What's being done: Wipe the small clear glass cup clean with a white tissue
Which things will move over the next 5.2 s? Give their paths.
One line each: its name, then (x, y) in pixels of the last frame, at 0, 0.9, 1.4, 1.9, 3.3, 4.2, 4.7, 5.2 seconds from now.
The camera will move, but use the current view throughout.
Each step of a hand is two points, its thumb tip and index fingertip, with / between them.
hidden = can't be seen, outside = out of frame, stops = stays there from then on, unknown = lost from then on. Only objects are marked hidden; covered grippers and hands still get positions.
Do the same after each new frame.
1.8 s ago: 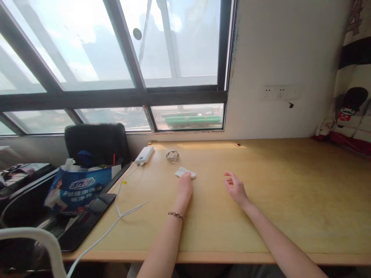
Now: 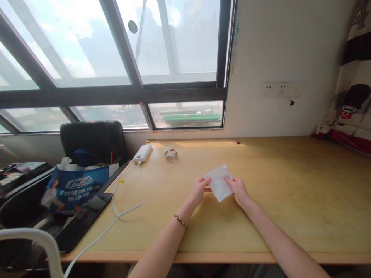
white tissue: (220, 183) (228, 177) (222, 181) (222, 185) (223, 176) (220, 177) (221, 179) (223, 179)
small clear glass cup: (170, 155) (173, 155) (215, 165) (224, 177) (216, 178) (215, 183) (211, 175) (215, 179)
left hand: (212, 178)/(216, 180) (178, 160)/(177, 155) (212, 174)/(215, 169) (217, 179)/(215, 175) (215, 179)/(216, 179) (208, 174)/(216, 182) (209, 174)/(213, 173) (211, 177)/(217, 177)
right hand: (224, 178)/(222, 179) (232, 177)/(232, 174) (229, 175)/(227, 174) (228, 174)/(222, 174) (226, 176)/(224, 171) (225, 177)/(219, 175) stops

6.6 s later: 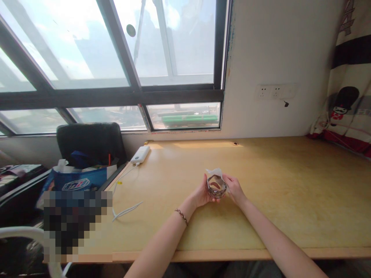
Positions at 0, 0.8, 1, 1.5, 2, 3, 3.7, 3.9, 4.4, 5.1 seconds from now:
white tissue: (215, 174) (217, 174) (216, 175) (216, 182) (219, 177) (219, 177) (222, 171) (223, 170) (219, 174) (222, 176)
small clear glass cup: (216, 186) (214, 183) (216, 186) (207, 175) (213, 176) (209, 177) (223, 180) (218, 183) (211, 178) (212, 175)
left hand: (206, 175)/(221, 187) (204, 174)/(219, 183) (206, 175)/(223, 185) (209, 178)/(203, 167) (216, 184)/(208, 168) (216, 184)/(207, 172) (220, 189)/(216, 171) (222, 195)/(215, 174) (211, 177)/(211, 174) (212, 179)/(208, 174)
right hand: (224, 176)/(217, 179) (223, 176)/(216, 176) (223, 175)/(216, 180) (220, 178)/(215, 172) stops

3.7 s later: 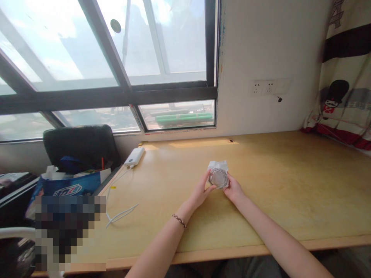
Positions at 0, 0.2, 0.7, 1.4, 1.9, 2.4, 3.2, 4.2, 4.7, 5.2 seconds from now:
white tissue: (217, 170) (218, 168) (215, 173) (217, 174) (214, 178) (214, 179) (219, 184) (214, 188) stops
small clear glass cup: (219, 179) (214, 182) (207, 177) (208, 174) (205, 173) (204, 172) (213, 179) (212, 179) (212, 181) (214, 177)
left hand: (216, 188)/(211, 170) (218, 194)/(211, 173) (206, 177)/(207, 174) (208, 179)/(204, 174) (210, 181)/(200, 172) (209, 179)/(199, 170) (217, 187)/(212, 174) (209, 178)/(214, 181) (208, 178)/(213, 182) (213, 183)/(214, 174)

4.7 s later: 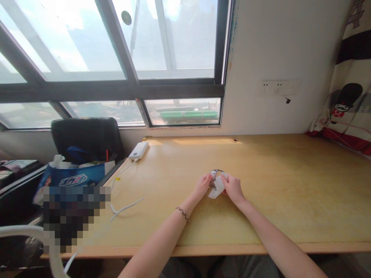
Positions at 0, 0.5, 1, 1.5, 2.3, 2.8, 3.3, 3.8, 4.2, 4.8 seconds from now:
white tissue: (217, 185) (217, 183) (218, 185) (218, 185) (218, 186) (218, 185) (220, 186) (223, 175) (215, 183) (219, 179)
small clear glass cup: (216, 178) (218, 175) (217, 175) (216, 175) (217, 178) (215, 179) (214, 184) (207, 175) (208, 174) (214, 174)
left hand: (212, 175)/(216, 179) (217, 181)/(217, 172) unknown
right hand: (223, 175)/(223, 183) (219, 180)/(217, 184) (222, 177)/(222, 183) (221, 177)/(221, 185) (222, 176)/(222, 187) (220, 179)/(222, 181) (222, 178)/(220, 178) (230, 170)/(226, 170) (219, 180)/(213, 173) unknown

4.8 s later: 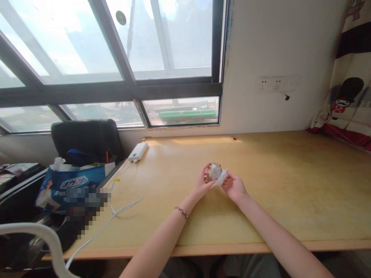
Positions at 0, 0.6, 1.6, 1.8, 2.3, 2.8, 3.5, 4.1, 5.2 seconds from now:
white tissue: (218, 179) (222, 175) (218, 177) (218, 180) (219, 168) (221, 170) (213, 177) (215, 177) (213, 180)
small clear glass cup: (213, 173) (213, 174) (212, 175) (219, 179) (224, 178) (230, 177) (222, 177) (227, 173) (221, 175)
left hand: (217, 181)/(211, 165) (217, 182)/(212, 167) (208, 174)/(217, 172) (216, 180)/(222, 175) (222, 187)/(228, 176) (223, 189)/(229, 178) (210, 173)/(217, 174) (214, 175)/(220, 176) (210, 176)/(214, 173)

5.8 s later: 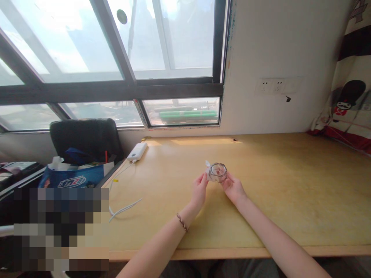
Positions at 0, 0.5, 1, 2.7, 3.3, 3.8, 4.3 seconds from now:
white tissue: (208, 170) (210, 167) (226, 177) (212, 170) (215, 171) (220, 173) (217, 177)
small clear glass cup: (218, 172) (218, 177) (217, 175) (220, 180) (222, 179) (222, 187) (217, 188)
left hand: (207, 174)/(211, 170) (210, 177)/(214, 171) (228, 196)/(236, 190) (212, 177)/(216, 174) (217, 183)/(222, 177) (220, 188)/(227, 182) (215, 178)/(219, 178)
right hand: (226, 172)/(224, 167) (226, 174)/(224, 169) (224, 180)/(222, 179) (227, 174)/(228, 172) (228, 175)/(230, 173) (224, 176)/(225, 176) (222, 179)/(222, 177)

